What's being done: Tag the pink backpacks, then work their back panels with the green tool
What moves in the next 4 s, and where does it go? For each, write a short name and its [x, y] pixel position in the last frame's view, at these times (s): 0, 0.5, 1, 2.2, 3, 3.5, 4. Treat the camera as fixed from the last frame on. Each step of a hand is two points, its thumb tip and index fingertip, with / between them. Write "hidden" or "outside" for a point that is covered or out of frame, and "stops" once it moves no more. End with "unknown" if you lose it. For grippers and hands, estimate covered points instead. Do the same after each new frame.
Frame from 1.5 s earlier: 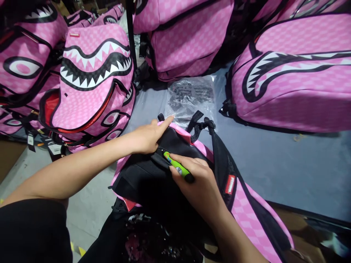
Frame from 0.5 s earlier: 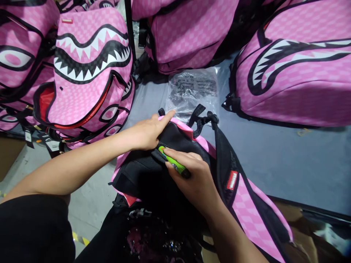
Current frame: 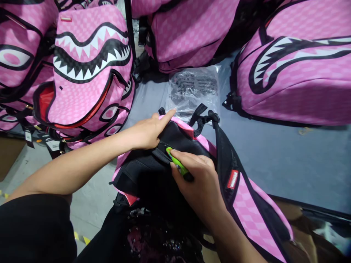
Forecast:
green pen-shaped tool: [178, 163] [173, 159] [177, 164] [173, 159] [198, 121] [205, 117] [212, 113]
pink shark-mouth backpack: [189, 194] [189, 193] [190, 192] [179, 188] [197, 170] [197, 156] [193, 156]
left hand: [157, 139]/[175, 110] [157, 139]/[175, 110] [156, 138]/[174, 110] [156, 138]/[172, 111] [140, 150]/[161, 123] [146, 140]/[168, 115] [147, 141]/[166, 117]
right hand: [173, 160]/[166, 151] [167, 159]/[163, 149] [172, 158]/[167, 149] [167, 163]/[160, 150] [202, 126]/[199, 110] unknown

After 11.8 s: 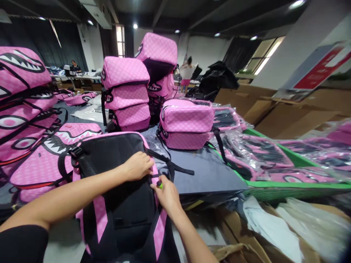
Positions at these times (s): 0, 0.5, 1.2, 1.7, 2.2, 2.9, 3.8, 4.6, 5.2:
green pen-shaped tool: [160, 185] [162, 187] [161, 185] [164, 174] [160, 174] [157, 172] [155, 169] stops
pink shark-mouth backpack: [121, 191] [124, 196] [119, 191] [121, 186] [117, 183] [116, 180] [114, 175] [115, 172] [113, 172]
left hand: [153, 172]/[149, 167] [136, 169]/[126, 163] [144, 184]/[139, 178] [144, 179]/[141, 175] [142, 178]/[141, 178] stops
right hand: [153, 185]/[156, 184] [158, 186]/[159, 186] [160, 175]/[154, 174] [157, 171]/[156, 172] [147, 173]/[150, 173] [146, 172]/[148, 172] [144, 170]/[146, 172] stops

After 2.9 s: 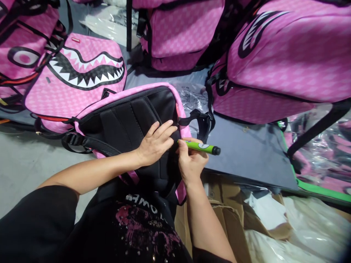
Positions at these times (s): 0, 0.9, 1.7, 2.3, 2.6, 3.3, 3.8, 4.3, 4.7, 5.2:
green pen-shaped tool: [199, 147] [199, 142] [199, 138] [200, 138] [200, 137] [198, 140] [193, 159] [186, 191] [175, 172] [180, 180]
pink shark-mouth backpack: [137, 137] [136, 132] [137, 127] [134, 127] [136, 126] [134, 138] [142, 152] [167, 194] [158, 183] [161, 172]
left hand: [171, 143]/[168, 142] [171, 142]/[170, 141] [170, 143]/[170, 141] [171, 143]/[170, 142] [170, 143]/[170, 142] [170, 143]/[169, 141] [156, 139]/[155, 131] [162, 176]/[149, 161] [145, 136]/[157, 127] [160, 138]/[186, 107]
right hand: [181, 140]/[182, 141] [179, 137]/[180, 140] [179, 135]/[178, 139] [180, 135]/[178, 139] [180, 134]/[178, 139] [180, 135]/[178, 140] [180, 151]/[182, 141] [176, 165]/[186, 159] [167, 153]/[168, 149] [171, 166]/[172, 160]

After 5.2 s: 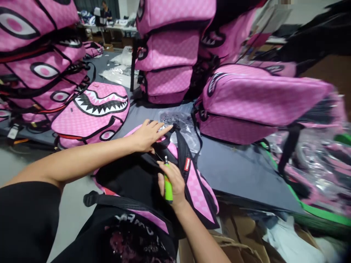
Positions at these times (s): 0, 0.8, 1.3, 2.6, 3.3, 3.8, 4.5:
green pen-shaped tool: [168, 185] [172, 165] [168, 157] [158, 152] stops
pink shark-mouth backpack: [154, 183] [151, 177] stops
left hand: [153, 153]/[170, 128] [154, 147]/[163, 127] [150, 142]/[160, 130] [149, 140]/[155, 126] stops
right hand: [161, 174]/[159, 166] [162, 160]/[162, 157] [159, 156]/[157, 153] [154, 154]/[148, 151] [155, 154]/[149, 151] [154, 154]/[149, 151] [152, 153]/[151, 150]

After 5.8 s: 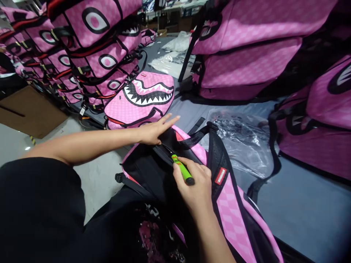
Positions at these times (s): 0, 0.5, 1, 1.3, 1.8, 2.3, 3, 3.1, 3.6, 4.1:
green pen-shaped tool: [183, 170] [170, 158] [167, 151] [165, 150] [167, 149] [165, 150] [268, 167] [243, 168] [225, 154] [235, 155]
pink shark-mouth backpack: [195, 194] [190, 187] [185, 180] [182, 180] [181, 178] [178, 179] [177, 175] [175, 173] [184, 175] [182, 178]
left hand: [158, 143]/[177, 118] [156, 140]/[167, 120] [158, 139]/[167, 121] [158, 139]/[168, 120] stops
right hand: [175, 165]/[175, 160] [162, 154]/[162, 149] [160, 148]/[161, 144] [160, 148]/[161, 144] [160, 148]/[161, 143] [160, 148]/[161, 143] [254, 163]/[247, 150] [241, 170]/[234, 159] [225, 152]/[229, 153] [237, 158]/[233, 157]

